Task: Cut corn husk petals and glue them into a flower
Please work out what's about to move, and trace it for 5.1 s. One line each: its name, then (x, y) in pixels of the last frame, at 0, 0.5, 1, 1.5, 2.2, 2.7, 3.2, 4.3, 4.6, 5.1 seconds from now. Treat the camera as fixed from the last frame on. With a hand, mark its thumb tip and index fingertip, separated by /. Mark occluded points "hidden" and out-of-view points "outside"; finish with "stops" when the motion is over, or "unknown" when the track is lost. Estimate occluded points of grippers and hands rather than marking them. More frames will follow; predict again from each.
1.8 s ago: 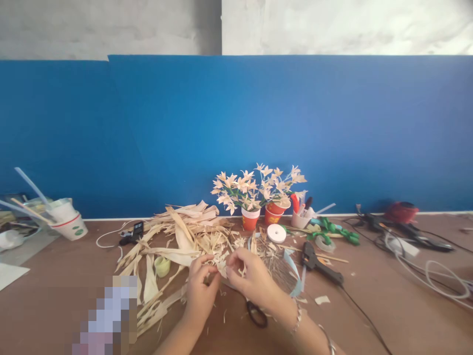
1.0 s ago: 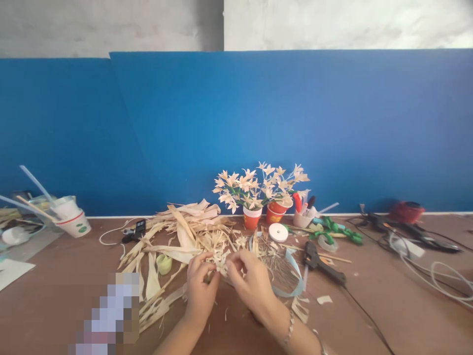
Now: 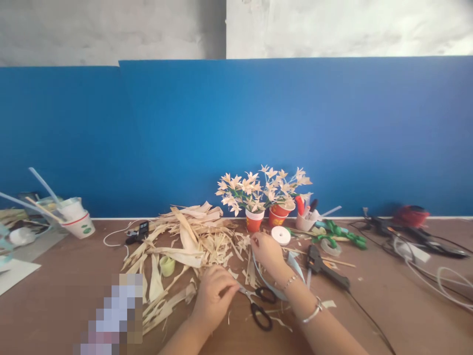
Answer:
black-handled scissors: (253, 300) (253, 300) (249, 292) (256, 285) (246, 263) (246, 262) (241, 275) (229, 285) stops
long pale corn husk: (183, 255) (183, 255) (176, 253) (174, 252) (225, 249) (223, 256) (198, 253) (193, 254) stops
left hand: (235, 283)/(238, 289) (201, 267)/(210, 253) (196, 259)/(201, 253) (194, 256)/(199, 253) (224, 282)/(230, 277) (231, 272)/(229, 279) (210, 256)/(209, 260) (203, 254)/(205, 259) stops
right hand: (255, 239)/(253, 244) (257, 279)/(251, 280) (268, 302)/(252, 288) (265, 292)/(254, 286) (232, 265)/(239, 252) (234, 265)/(242, 254) (227, 280)/(233, 270) (221, 294)/(226, 287) (221, 294)/(226, 288) (223, 294)/(225, 292)

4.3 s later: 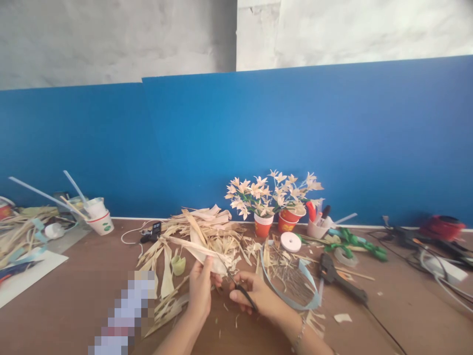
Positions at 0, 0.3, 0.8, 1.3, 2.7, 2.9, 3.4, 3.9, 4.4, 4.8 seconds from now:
black-handled scissors: (238, 287) (238, 286) (240, 287) (243, 288) (251, 295) (251, 294) (248, 297) (247, 296) (246, 292) (246, 288)
left hand: (213, 256)/(214, 261) (212, 255)/(213, 261) (213, 255)/(214, 262) (216, 254)/(215, 263) (222, 259)/(221, 268) (222, 259)/(220, 267) (219, 255)/(218, 264) stops
right hand: (229, 296)/(234, 290) (230, 296)/(234, 291) (232, 296)/(233, 295) (235, 297)/(236, 298) (244, 308)/(245, 310) (243, 307)/(245, 307) (240, 312)/(242, 306) (242, 310)/(242, 308) (241, 303)/(244, 304) (239, 298)/(245, 301)

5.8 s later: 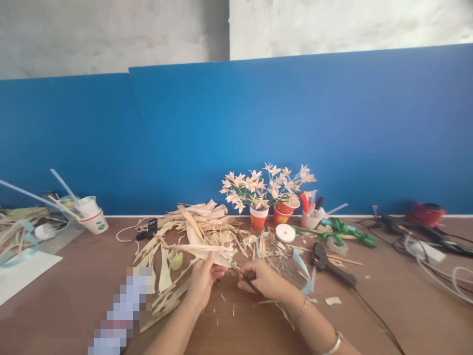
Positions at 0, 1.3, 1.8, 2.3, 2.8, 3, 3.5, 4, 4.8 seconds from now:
black-handled scissors: (245, 277) (258, 282) (259, 283) (259, 284) (258, 286) (258, 287) (257, 286) (250, 281) (241, 275)
long pale corn husk: (208, 253) (210, 252) (213, 254) (213, 256) (215, 259) (215, 259) (215, 259) (203, 250) (206, 248)
left hand: (218, 250)/(218, 257) (222, 256)/(219, 258) (226, 261)/(221, 263) (225, 263)/(223, 264) (227, 268)/(223, 266) (228, 268)/(224, 267) (228, 267)/(223, 267) (215, 251)/(211, 256) (225, 257)/(224, 264)
right hand: (238, 288)/(244, 288) (255, 297)/(253, 296) (256, 298)/(254, 298) (255, 300)/(253, 299) (253, 303)/(250, 303) (252, 302)/(250, 303) (253, 303)/(252, 304) (248, 296)/(246, 295) (237, 287)/(238, 286)

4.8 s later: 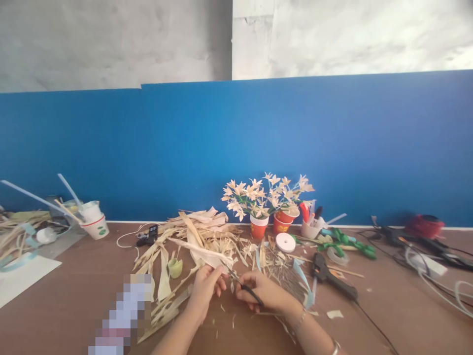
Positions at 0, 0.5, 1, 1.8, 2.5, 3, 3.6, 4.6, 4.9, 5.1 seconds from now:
black-handled scissors: (241, 284) (239, 284) (240, 284) (239, 285) (240, 286) (243, 287) (248, 290) (248, 295) stops
long pale corn husk: (206, 255) (206, 256) (207, 256) (208, 255) (210, 255) (212, 255) (217, 257) (212, 254) stops
left hand: (225, 265)/(224, 272) (225, 265)/(223, 273) (224, 265)/(222, 272) (223, 265)/(221, 273) (224, 265)/(221, 273) (225, 268)/(221, 276) (226, 274)/(221, 281) (220, 263)/(214, 272) stops
right hand: (237, 296)/(238, 296) (232, 295)/(236, 294) (232, 294)/(237, 295) (234, 296)/(238, 297) (237, 297)/(239, 298) (242, 299)/(244, 300) (249, 303)/(248, 306) (248, 308)/(244, 309) stops

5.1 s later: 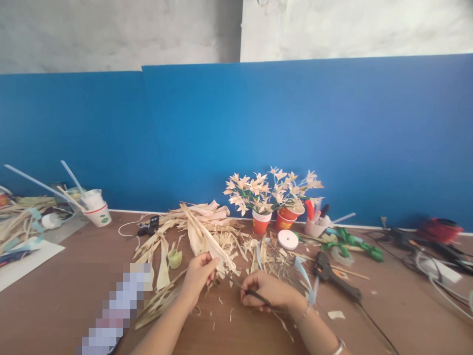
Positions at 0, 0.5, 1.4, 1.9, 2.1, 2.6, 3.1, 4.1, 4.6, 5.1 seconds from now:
long pale corn husk: (212, 248) (211, 248) (204, 252) (203, 253) (202, 255) (202, 256) (203, 256) (210, 247) (213, 247) (215, 247)
right hand: (247, 304)/(243, 304) (248, 303)/(244, 305) (247, 296)/(245, 300) (245, 295)/(244, 296) (244, 295)/(242, 295) (244, 294)/(243, 296) (243, 294)/(243, 294) (250, 298)/(247, 301) (249, 300)/(247, 304) (247, 301)/(245, 304)

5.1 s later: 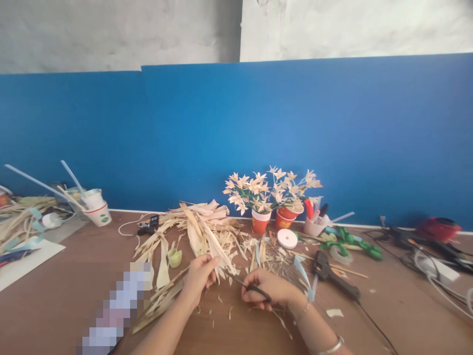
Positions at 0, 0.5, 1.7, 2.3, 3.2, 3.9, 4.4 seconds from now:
black-handled scissors: (248, 287) (248, 288) (248, 277) (229, 280) (230, 279) (232, 277) (232, 274)
long pale corn husk: (214, 247) (216, 247) (201, 252) (197, 260) stops
left hand: (220, 257)/(214, 269) (221, 259)/(215, 270) (217, 253)/(214, 259) (216, 253)/(215, 264) (217, 254)/(215, 263) (212, 251)/(211, 253) (211, 252)/(211, 254)
right hand: (246, 299)/(244, 303) (248, 302)/(247, 304) (246, 292)/(246, 292) (218, 291)/(224, 287) (216, 287)/(228, 288) (218, 280)/(227, 283) (219, 278)/(227, 282)

